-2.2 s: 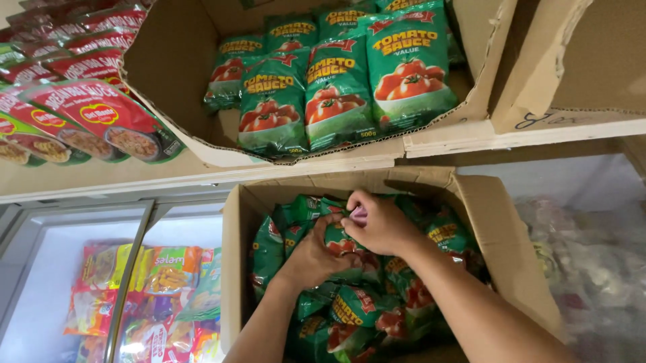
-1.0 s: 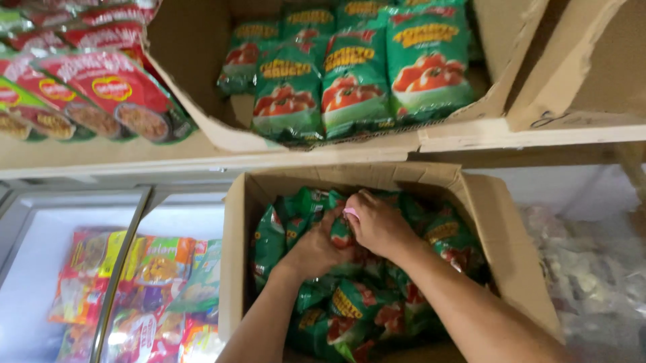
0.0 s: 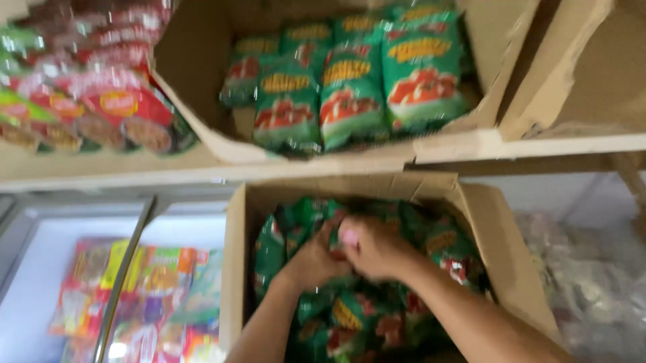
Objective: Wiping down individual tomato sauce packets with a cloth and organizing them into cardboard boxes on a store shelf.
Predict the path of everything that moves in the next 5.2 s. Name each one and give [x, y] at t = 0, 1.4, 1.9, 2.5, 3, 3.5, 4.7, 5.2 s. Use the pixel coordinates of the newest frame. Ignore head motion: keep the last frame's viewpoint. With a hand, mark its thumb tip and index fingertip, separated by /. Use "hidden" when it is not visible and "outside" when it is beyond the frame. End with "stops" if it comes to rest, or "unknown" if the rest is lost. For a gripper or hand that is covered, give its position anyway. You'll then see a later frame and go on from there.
pink cloth: [348, 237] [371, 232] [410, 271] hidden hidden [327, 121] hidden hidden
green tomato sauce packet: [338, 247] [346, 243] [344, 242] [354, 223] [343, 165] [280, 107] [253, 104] [243, 99]
left hand: [351, 266]/[339, 214] [360, 271]/[338, 212] [352, 236]/[332, 225] [362, 231]/[339, 182] [272, 139]/[297, 126] [257, 100]/[244, 59] [309, 99]/[282, 53] [315, 69]/[260, 32]
right hand: [350, 229]/[348, 225] [363, 247]/[364, 255] [358, 226]/[378, 231] [365, 208]/[372, 220] [368, 161]/[362, 141] [254, 35]/[280, 64] [390, 88]/[377, 52] [390, 85]/[374, 34]

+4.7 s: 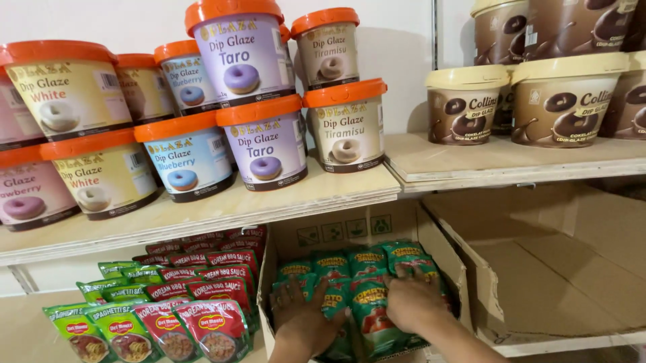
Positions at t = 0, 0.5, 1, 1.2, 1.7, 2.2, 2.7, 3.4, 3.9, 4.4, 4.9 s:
left hand: [346, 312]/[323, 277] [351, 293]/[313, 267] [382, 325]/[352, 280] [375, 312]/[353, 271] outside outside outside outside outside outside outside
right hand: [401, 304]/[386, 276] [400, 302]/[383, 267] [400, 297]/[395, 261] [393, 287]/[382, 254] outside outside outside outside outside outside outside

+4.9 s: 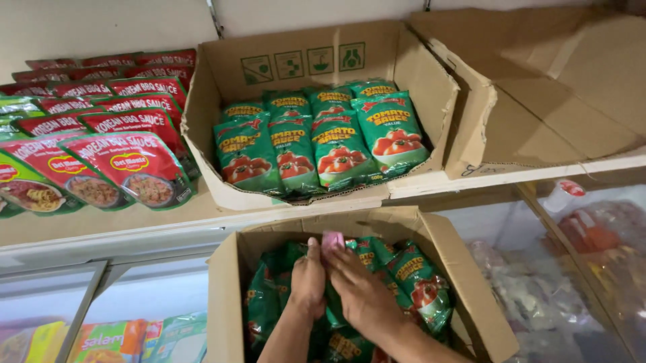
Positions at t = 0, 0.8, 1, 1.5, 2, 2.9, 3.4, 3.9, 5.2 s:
pink cloth: [332, 242] [326, 262] [349, 301] [371, 256] [369, 257] [375, 275] hidden hidden [329, 285]
green tomato sauce packet: [335, 292] [307, 255] [314, 260] [333, 278] [329, 260] [351, 271] [358, 268] [356, 273] [329, 300]
left hand: [311, 239]/[335, 249] [282, 240]/[303, 251] [269, 247]/[294, 245] [290, 250]/[316, 256] [287, 250]/[307, 246] [325, 277]/[324, 279] [334, 270]/[334, 268] [337, 296]/[331, 283] [324, 287]/[316, 293]
right hand: [343, 285]/[326, 259] [344, 305]/[321, 284] [355, 302]/[346, 287] [372, 259]/[368, 243] [349, 274]/[356, 246] [374, 288]/[367, 261] [383, 270]/[373, 249] [389, 271]/[377, 248] [346, 300]/[340, 298]

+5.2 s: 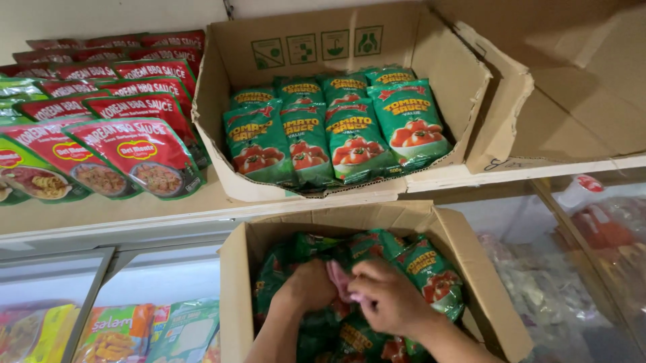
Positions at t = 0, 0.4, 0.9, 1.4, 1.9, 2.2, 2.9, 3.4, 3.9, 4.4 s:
pink cloth: [342, 282] [361, 274] [350, 270] [363, 276] [392, 254] [391, 243] [362, 263] [360, 257] [378, 247] [374, 274]
green tomato sauce packet: [341, 297] [340, 290] [338, 290] [341, 277] [366, 254] [341, 251] [348, 268] [351, 269] [356, 268] [362, 265]
left hand: [335, 284]/[326, 289] [332, 277]/[325, 283] [334, 281]/[328, 285] [327, 259]/[327, 259] [340, 232]/[330, 249] [329, 230]/[332, 254] [337, 251]/[334, 256] [341, 261]/[337, 245] [340, 262]/[337, 252] [344, 260]/[341, 257]
right hand: [360, 299]/[353, 297] [368, 290]/[360, 275] [363, 287]/[352, 281] [350, 305]/[355, 255] [376, 257]/[364, 242] [375, 246]/[379, 237] [364, 268]/[358, 256] [360, 259]/[360, 254] [375, 251]/[370, 240] [371, 274]/[367, 267]

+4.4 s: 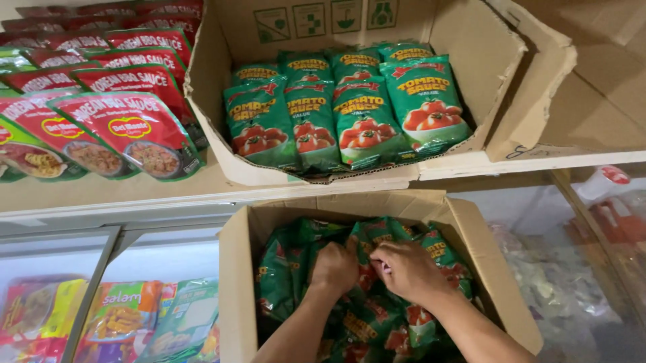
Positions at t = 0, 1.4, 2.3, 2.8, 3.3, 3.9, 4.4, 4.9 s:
pink cloth: [384, 266] [384, 257] [390, 252] [373, 252] [373, 255] [388, 240] [371, 264] [366, 258]
green tomato sauce packet: [370, 254] [370, 256] [371, 255] [371, 255] [368, 245] [382, 251] [378, 240] [375, 240]
left hand: [352, 248]/[349, 245] [356, 262]/[354, 250] [356, 258]/[353, 241] [357, 264]/[352, 242] [351, 264]/[344, 245] [368, 245]/[359, 256] [359, 259]/[356, 241] [362, 272]/[357, 240]
right hand: [381, 266]/[376, 259] [373, 257]/[370, 261] [389, 252]/[383, 240] [375, 255]/[373, 248] [374, 271]/[366, 238] [388, 247]/[385, 233] [375, 272]/[362, 266] [368, 266]/[366, 258]

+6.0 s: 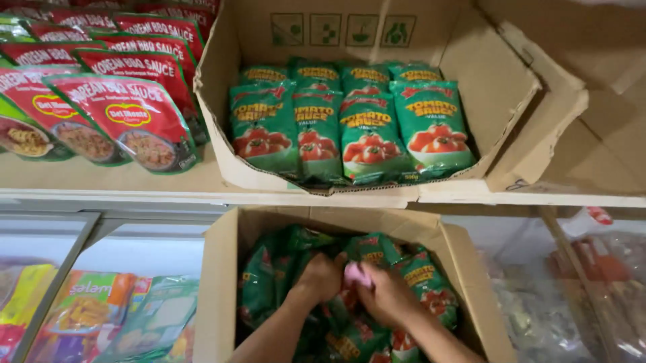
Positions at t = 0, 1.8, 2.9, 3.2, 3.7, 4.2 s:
pink cloth: [357, 275] [406, 161] [302, 90] [374, 35] hidden hidden
green tomato sauce packet: [361, 264] [360, 213] [279, 82] [248, 100] [258, 79] [258, 79]
left hand: [340, 268]/[341, 256] [363, 241]/[369, 206] [276, 58]/[251, 38] [302, 77]/[269, 57] [353, 94]/[348, 92] [349, 298]/[333, 301]
right hand: [363, 279]/[362, 267] [373, 187]/[382, 155] [294, 46]/[307, 52] [351, 33]/[353, 37] unknown

